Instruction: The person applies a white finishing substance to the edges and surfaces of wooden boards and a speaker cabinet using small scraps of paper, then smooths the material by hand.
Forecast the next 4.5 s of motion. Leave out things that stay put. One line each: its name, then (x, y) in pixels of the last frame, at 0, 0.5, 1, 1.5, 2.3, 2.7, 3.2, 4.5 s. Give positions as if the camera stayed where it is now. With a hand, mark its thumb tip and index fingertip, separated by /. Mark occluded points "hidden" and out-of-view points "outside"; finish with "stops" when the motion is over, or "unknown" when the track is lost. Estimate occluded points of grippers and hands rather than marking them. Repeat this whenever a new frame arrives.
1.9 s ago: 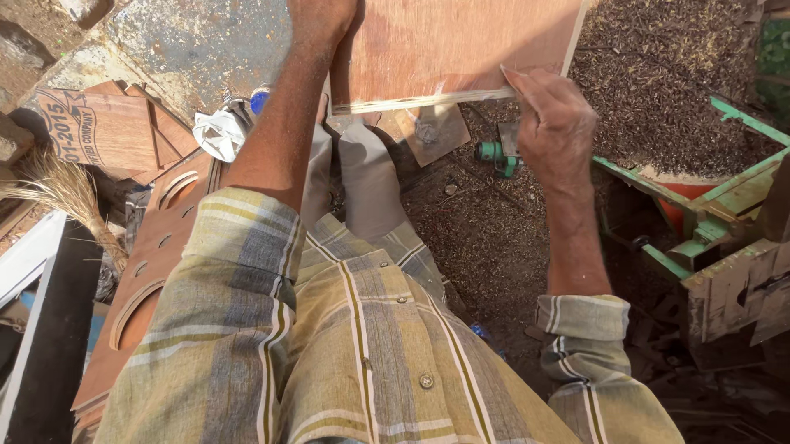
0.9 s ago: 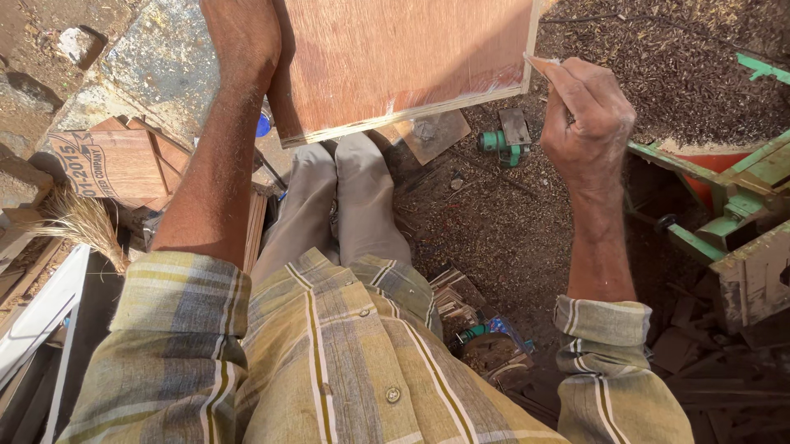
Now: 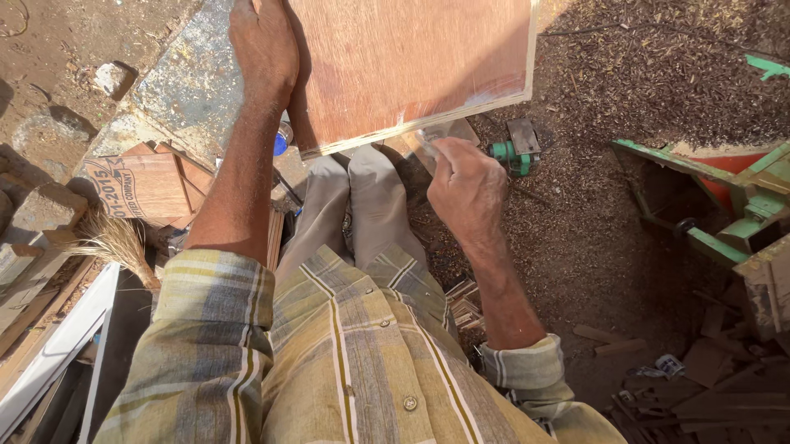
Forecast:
plywood speaker cabinet: (410, 64) (372, 43) (372, 53) (369, 51) (374, 66) (378, 69) hidden (334, 48)
small orange putty scraper: (427, 144) (557, 173) outside outside (495, 91) (532, 96) (461, 147) (412, 218)
right hand: (441, 150)/(440, 142) (564, 181)/(576, 161) outside outside (511, 102)/(504, 92) (533, 104)/(527, 87) (470, 168)/(462, 144) (430, 212)/(423, 210)

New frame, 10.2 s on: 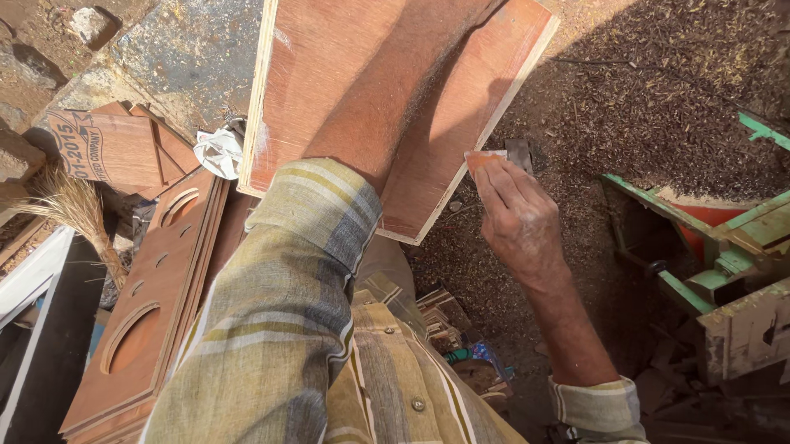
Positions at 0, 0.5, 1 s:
small orange putty scraper: (485, 160) (544, 101) (495, 131)
right hand: (492, 181)/(480, 163) (539, 116)/(537, 104) (494, 142)/(483, 128)

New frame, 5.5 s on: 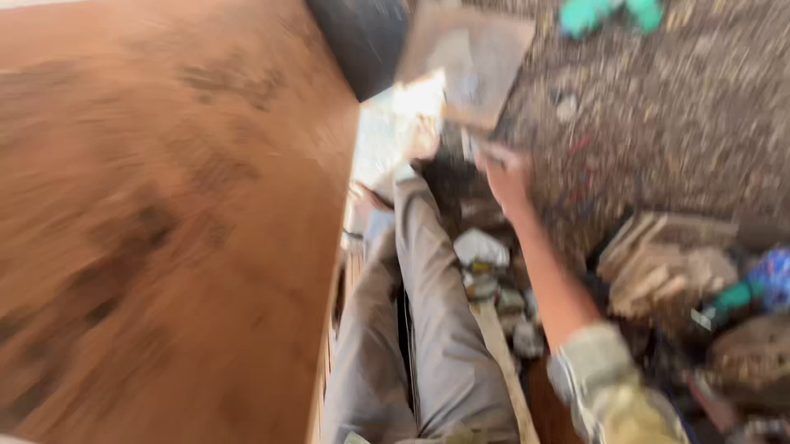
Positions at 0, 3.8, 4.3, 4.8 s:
plywood speaker cabinet: (173, 222) hidden outside outside
small orange putty scraper: (474, 148) outside outside outside
right hand: (483, 156)/(483, 145) outside outside outside

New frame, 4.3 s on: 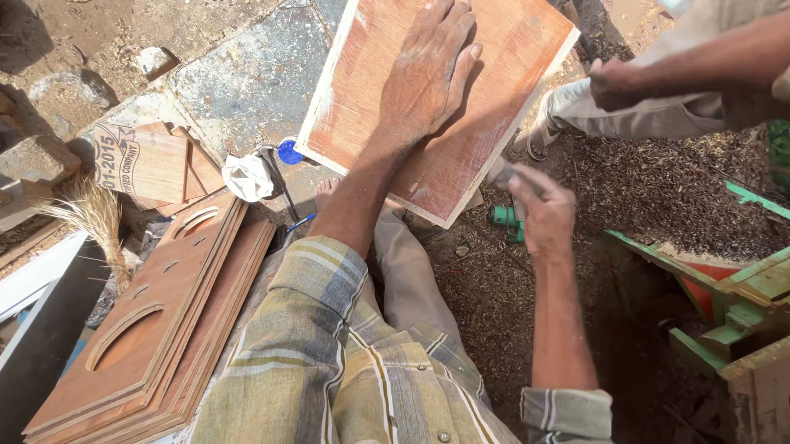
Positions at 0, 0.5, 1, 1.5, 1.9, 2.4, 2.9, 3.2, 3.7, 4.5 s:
plywood speaker cabinet: (434, 92) (444, 93) (436, 87) (436, 87) (436, 87) (436, 87) (436, 87) (408, 74) (410, 126) (427, 45)
small orange putty scraper: (500, 173) (505, 273) (487, 195) (416, 187) (362, 180) (297, 173) (547, 324) (490, 343) (502, 284) (514, 279)
left hand: (473, 52)/(469, 14) (495, 56)/outside (409, 179)/(403, 168) (220, 299)/(221, 295) (218, 282)/(221, 278) (191, 230)/(196, 224) outside outside (503, 64)/(471, 48) (401, 84)/(358, 39)
right hand: (506, 184)/(509, 172) (518, 283)/(515, 270) (491, 206)/(491, 191) (262, 101)/(272, 99) (291, 62)/(309, 54) (324, 172)/(334, 163) (550, 324)/(552, 318) (496, 336)/(496, 335) (506, 284)/(504, 291) (517, 280)/(513, 287)

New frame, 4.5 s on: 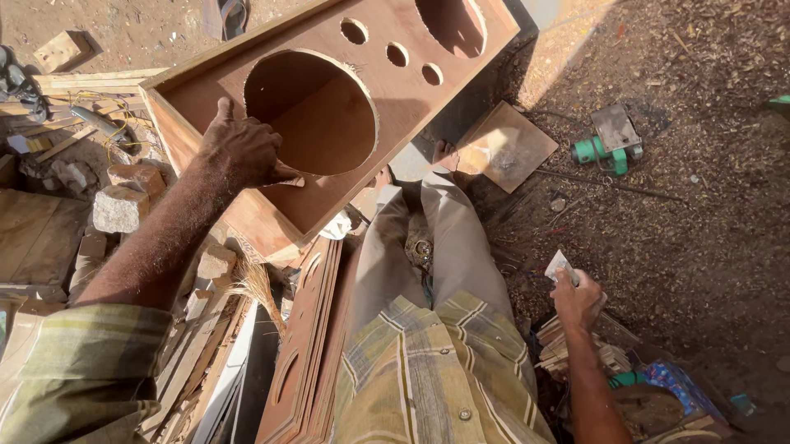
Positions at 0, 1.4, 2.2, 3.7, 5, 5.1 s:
plywood speaker cabinet: (333, 111) (293, 87) (303, 69) (280, 106) (267, 111) (273, 113)
small orange putty scraper: (560, 268) hidden (523, 302) (263, 226) (236, 256) (240, 255)
left hand: (304, 184)/(255, 169) (401, 68)/(392, 91) (214, 124)/(227, 117) (178, 145)/(189, 152) (207, 120)/(233, 123) (208, 114)/(234, 119)
right hand: (561, 270)/(564, 275) (543, 265)/(547, 277) (525, 290)/(529, 303) (289, 241)/(272, 231) (261, 270)/(244, 267) (263, 273)/(252, 266)

